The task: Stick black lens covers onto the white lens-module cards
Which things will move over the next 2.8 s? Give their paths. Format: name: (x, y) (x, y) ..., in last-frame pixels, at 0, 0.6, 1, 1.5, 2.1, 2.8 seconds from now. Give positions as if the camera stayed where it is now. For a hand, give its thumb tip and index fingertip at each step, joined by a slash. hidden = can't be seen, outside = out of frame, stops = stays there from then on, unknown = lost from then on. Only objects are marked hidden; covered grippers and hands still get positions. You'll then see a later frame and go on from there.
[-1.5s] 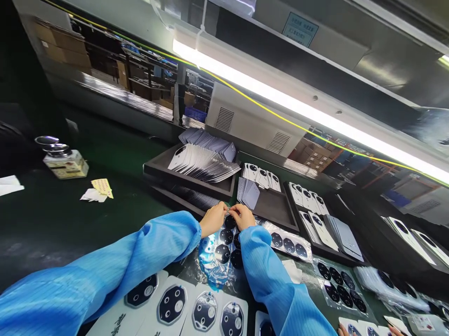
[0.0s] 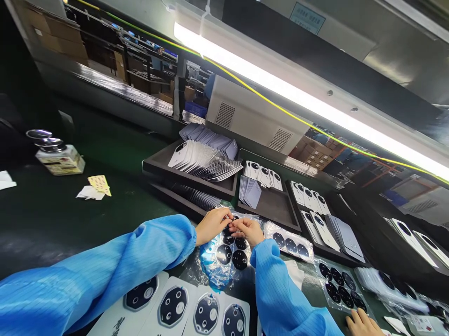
round black lens cover: (231, 225) (230, 223) (231, 222) (238, 223) stops
right hand: (230, 218)/(229, 221) (230, 216)/(228, 218) (228, 217)/(228, 220) (232, 219)/(235, 222) (241, 236)/(239, 239) (245, 230)/(240, 235)

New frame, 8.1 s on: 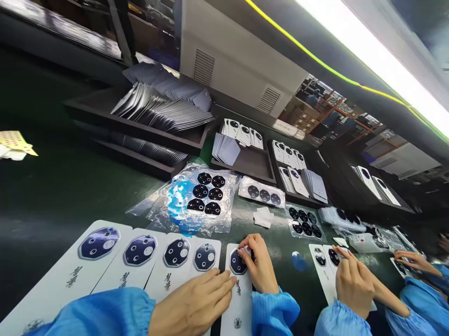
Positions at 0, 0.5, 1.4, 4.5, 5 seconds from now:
left hand: (225, 295)/(234, 288) (228, 299)/(236, 290) (160, 260)/(181, 254) (65, 234)/(94, 235) (86, 221)/(94, 222)
right hand: (243, 249)/(239, 250) (253, 263)/(242, 255) (243, 267)/(237, 255) unknown

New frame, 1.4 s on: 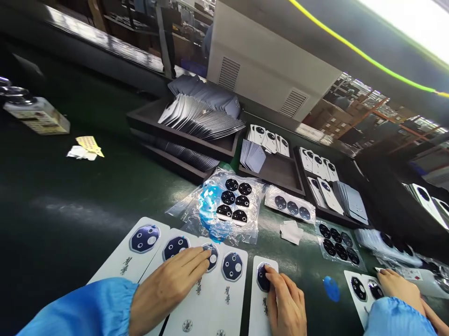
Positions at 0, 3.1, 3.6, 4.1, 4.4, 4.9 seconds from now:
blue protective film: (145, 238) (145, 238) (145, 238) (145, 238) (147, 236) (132, 253)
left hand: (199, 268)/(213, 263) (126, 232)/(144, 234) (138, 220)/(144, 222) (146, 216)/(151, 222) (148, 216)/(150, 225) (105, 250)/(122, 260)

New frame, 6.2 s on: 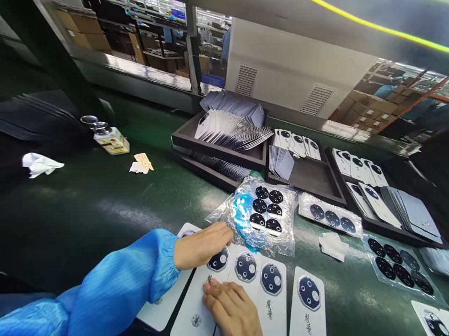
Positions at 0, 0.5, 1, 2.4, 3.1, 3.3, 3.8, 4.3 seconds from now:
blue protective film: (217, 259) (197, 307) hidden hidden hidden hidden hidden hidden
blue protective film: (246, 267) (246, 267) (246, 267) (242, 315) hidden hidden hidden hidden
blue protective film: (272, 278) (272, 278) (272, 278) (272, 278) (272, 278) (272, 278) (277, 287) outside
left hand: (213, 241)/(225, 252) (186, 297)/(192, 313) (246, 263)/(254, 273) (225, 310)/(235, 321) (272, 269)/(283, 272) (270, 264)/(280, 271) (270, 275)/(280, 293) outside
right hand: (214, 303)/(202, 297) (217, 303)/(202, 298) (251, 312)/(235, 306) (270, 324)/(248, 313) outside/(262, 332) outside/(261, 332) outside/(400, 315) outside/(396, 331)

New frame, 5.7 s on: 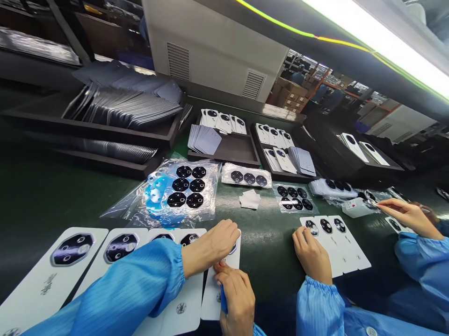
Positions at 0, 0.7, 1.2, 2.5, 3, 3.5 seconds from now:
blue protective film: (231, 245) (231, 245) (225, 244) hidden hidden (176, 192)
left hand: (228, 237)/(233, 246) (222, 243)/(231, 246) (224, 235)/(223, 246) (208, 328)/(210, 334) (5, 307)/(90, 290) outside
right hand: (302, 235)/(293, 235) (253, 261)/(240, 263) (222, 281)/(205, 278) (321, 245)/(321, 239) unknown

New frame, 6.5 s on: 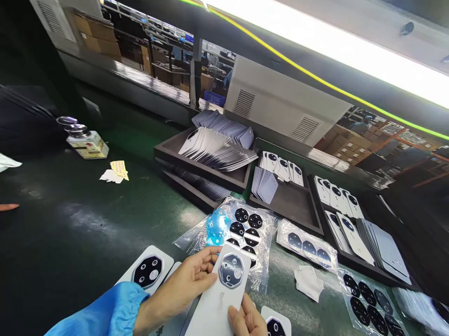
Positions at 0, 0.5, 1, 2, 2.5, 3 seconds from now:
white lens-module card: (219, 299) (218, 301) (218, 302) (216, 298) (199, 287) (200, 300)
left hand: (224, 276)/(228, 254) (225, 277)/(229, 253) (224, 276)/(229, 253) (222, 273)/(226, 251) (206, 252)/(205, 231) (205, 270)/(211, 239)

